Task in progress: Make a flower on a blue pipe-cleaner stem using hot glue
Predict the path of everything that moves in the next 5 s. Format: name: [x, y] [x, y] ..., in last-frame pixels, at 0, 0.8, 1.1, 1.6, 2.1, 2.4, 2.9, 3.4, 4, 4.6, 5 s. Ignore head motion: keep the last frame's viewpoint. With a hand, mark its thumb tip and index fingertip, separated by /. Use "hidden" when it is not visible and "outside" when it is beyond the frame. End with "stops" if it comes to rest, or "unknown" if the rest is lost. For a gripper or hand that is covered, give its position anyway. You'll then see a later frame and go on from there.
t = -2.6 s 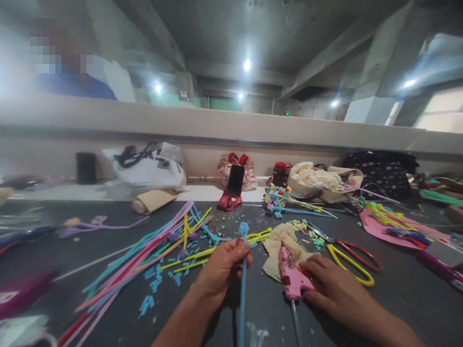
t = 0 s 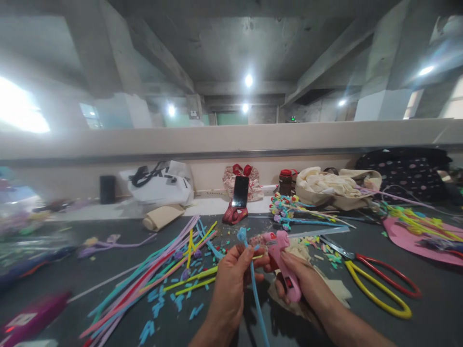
blue pipe-cleaner flower stem: [252, 269] [249, 278] [249, 278] [250, 278] [249, 277] [250, 278] [250, 277] [242, 270] [250, 272] [254, 275] [265, 282]
pink hot glue gun: [281, 256] [311, 250] [309, 252] [305, 254] [304, 255] [305, 253] [304, 254] [299, 255] [289, 281] [291, 290] [291, 290]
left hand: [257, 248]/[256, 249] [256, 261]/[258, 266] [255, 262]/[257, 265] [256, 260]/[259, 267] [255, 259]/[257, 267] [256, 261]/[259, 271] [257, 260]/[259, 270] [249, 252]/[250, 263] [256, 257]/[256, 270] [261, 262]/[266, 276] [271, 277]/[274, 290]
right hand: [282, 252]/[270, 269] [311, 249]/[309, 274] [310, 256]/[304, 276] [303, 256]/[308, 283] [304, 257]/[310, 286] [304, 254]/[314, 286] [304, 256]/[311, 287] [304, 265]/[302, 272] [302, 281]/[298, 278] [268, 264]/[266, 266] [288, 253]/[286, 258]

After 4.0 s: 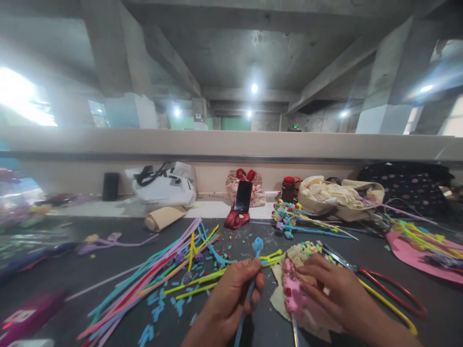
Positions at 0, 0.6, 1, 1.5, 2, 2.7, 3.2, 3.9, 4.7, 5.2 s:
blue pipe-cleaner flower stem: [254, 279] [259, 281] [269, 290] [272, 306] [271, 308] [270, 305] [258, 276] [275, 275] [271, 282] [264, 280]
left hand: [261, 263]/[260, 277] [266, 269]/[270, 283] [275, 285]/[278, 298] [274, 301]/[280, 313] [274, 301]/[281, 314] [275, 293]/[279, 307] [261, 261]/[266, 266] [265, 267]/[265, 263] [269, 267]/[267, 274] [262, 262]/[261, 277]
right hand: [306, 290]/[301, 287] [273, 271]/[271, 273] [293, 261]/[291, 266] [283, 280]/[287, 285] [285, 282]/[286, 289] [286, 277]/[278, 281] [277, 269]/[271, 276] [273, 270]/[278, 283] [271, 270]/[273, 284] [273, 287]/[279, 294]

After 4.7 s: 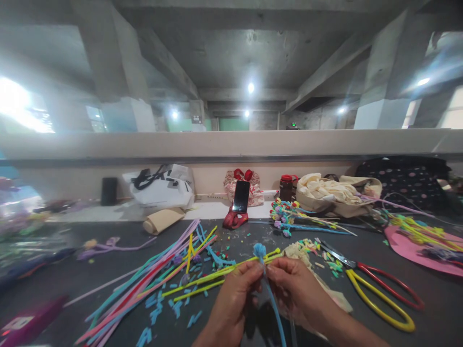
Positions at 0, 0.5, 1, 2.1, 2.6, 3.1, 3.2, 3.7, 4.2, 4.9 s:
blue pipe-cleaner flower stem: [266, 281] [259, 280] [252, 277] [256, 286] [254, 338] outside outside [151, 343] [174, 322] outside
left hand: [265, 266]/[263, 274] [258, 261]/[257, 276] [253, 261]/[252, 268] [259, 265]/[257, 276] outside outside [138, 329]/outside [160, 311]/[159, 337] [184, 282]/[180, 304] [157, 312]/[150, 328]
right hand: [266, 269]/[269, 283] [269, 286]/[275, 293] [272, 281]/[277, 292] [270, 281]/[277, 293] [244, 280]/[255, 292] [211, 300]/[206, 307] [208, 291]/[203, 299] [191, 314]/[192, 320] [227, 290]/[223, 292] outside

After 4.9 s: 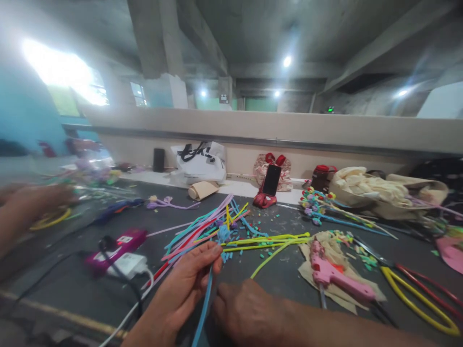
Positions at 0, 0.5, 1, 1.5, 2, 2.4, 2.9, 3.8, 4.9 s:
blue pipe-cleaner flower stem: [211, 273] [276, 252] [286, 253] [295, 254] [290, 254] [292, 256] [293, 256] [294, 262] [317, 262]
pink hot glue gun: [330, 273] [330, 273] [330, 273] [330, 273] [330, 273] [330, 273] [329, 271] [327, 268] [407, 235]
left hand: [222, 252]/[218, 261] [284, 232]/[278, 241] unknown
right hand: [228, 316]/[222, 312] [294, 233]/[294, 232] [308, 229]/[303, 233] [298, 235]/[298, 241] [300, 241]/[297, 238] [299, 244]/[299, 247] [300, 245]/[300, 252] [343, 283]/[340, 274] [402, 241]/[394, 247]

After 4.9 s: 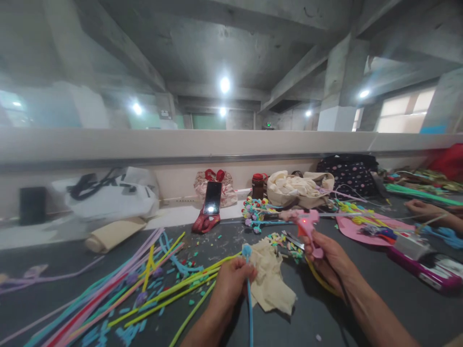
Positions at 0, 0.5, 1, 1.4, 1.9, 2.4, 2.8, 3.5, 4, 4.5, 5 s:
blue pipe-cleaner flower stem: [249, 284] [229, 286] [211, 301] [211, 304] [213, 306] [213, 306] [213, 306] [205, 293] [206, 287] [210, 281] [214, 284]
pink hot glue gun: [307, 228] [293, 241] [266, 261] [264, 265] [259, 269] [258, 272] [259, 271] [253, 278] [238, 299] stops
left hand: [260, 266]/[253, 277] [239, 265]/[234, 280] [217, 281]/[217, 287] [218, 284]/[218, 289] [219, 285]/[221, 290] [217, 287]/[220, 292] [217, 287]/[220, 293] [216, 269]/[213, 279] [219, 265]/[214, 282] [219, 262]/[216, 277] [221, 261]/[221, 279]
right hand: [307, 234]/[304, 240] [290, 251]/[283, 257] [265, 270]/[258, 282] [268, 278]/[265, 298] [263, 283]/[273, 310] [263, 283]/[269, 309] [264, 281]/[269, 304] [265, 288]/[257, 277] [242, 275]/[239, 277] [220, 264]/[226, 266] [225, 262]/[229, 267]

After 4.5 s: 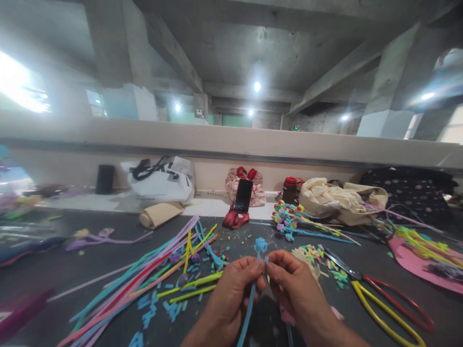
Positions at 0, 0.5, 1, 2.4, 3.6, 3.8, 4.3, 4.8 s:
blue pipe-cleaner flower stem: [255, 280] [259, 284] [260, 289] [268, 284] [272, 285] [272, 286] [273, 288] [272, 280]
left hand: [266, 262]/[261, 278] [268, 262]/[265, 280] [273, 271]/[268, 284] [262, 288]/[264, 299] [263, 291]/[265, 300] [264, 292]/[265, 299] [264, 292]/[266, 301] [266, 285]/[267, 296]
right hand: [266, 265]/[268, 268] [271, 264]/[272, 271] [273, 281]/[273, 291] [284, 272]/[286, 281] [282, 280]/[282, 289] [283, 279]/[282, 289] [280, 280]/[281, 292] [289, 261]/[280, 263]

